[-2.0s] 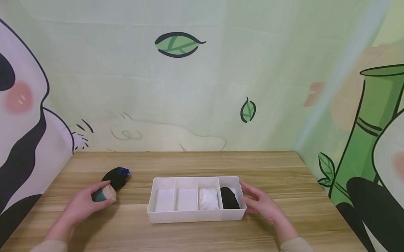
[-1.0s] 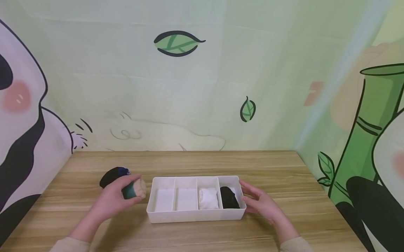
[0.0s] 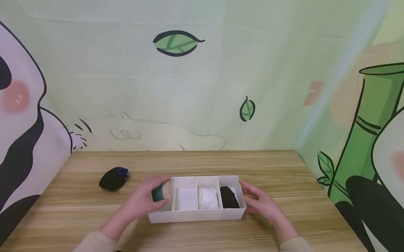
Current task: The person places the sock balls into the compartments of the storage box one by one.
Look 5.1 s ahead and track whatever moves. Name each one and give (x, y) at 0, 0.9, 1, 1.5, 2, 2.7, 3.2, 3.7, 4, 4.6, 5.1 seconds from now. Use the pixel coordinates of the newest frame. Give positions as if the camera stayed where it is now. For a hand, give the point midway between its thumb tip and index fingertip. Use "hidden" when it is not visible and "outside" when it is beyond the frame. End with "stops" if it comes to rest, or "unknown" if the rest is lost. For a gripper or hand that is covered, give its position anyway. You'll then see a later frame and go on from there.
teal and beige sock ball: (162, 191) (181, 193) (181, 193) (185, 198) stops
left hand: (170, 184) (188, 186) (188, 186) (189, 182) (186, 182) (180, 177) (166, 170) (149, 166) (140, 165) (130, 166) (128, 168)

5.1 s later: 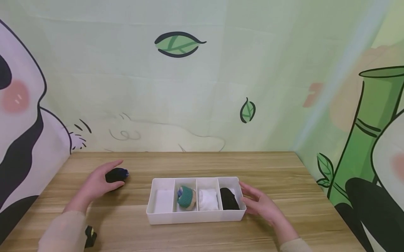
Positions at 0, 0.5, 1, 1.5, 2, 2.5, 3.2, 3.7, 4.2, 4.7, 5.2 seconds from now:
black sock ball with blue tip: (115, 176) (116, 179) (116, 181) (115, 180) (116, 181) (119, 182) (121, 184) (121, 185) (127, 183) (136, 179) (145, 181)
left hand: (128, 168) (128, 173) (127, 176) (127, 176) (128, 176) (130, 177) (131, 179) (132, 180) (137, 177) (145, 173) (153, 176)

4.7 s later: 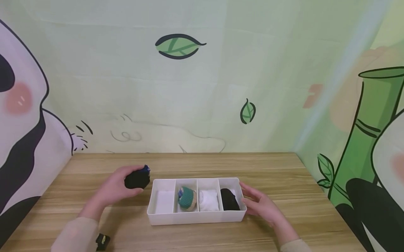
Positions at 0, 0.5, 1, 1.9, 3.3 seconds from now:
black sock ball with blue tip: (137, 178) (146, 181) (154, 185) (161, 195) (164, 199)
left hand: (146, 174) (154, 176) (161, 180) (168, 190) (165, 186)

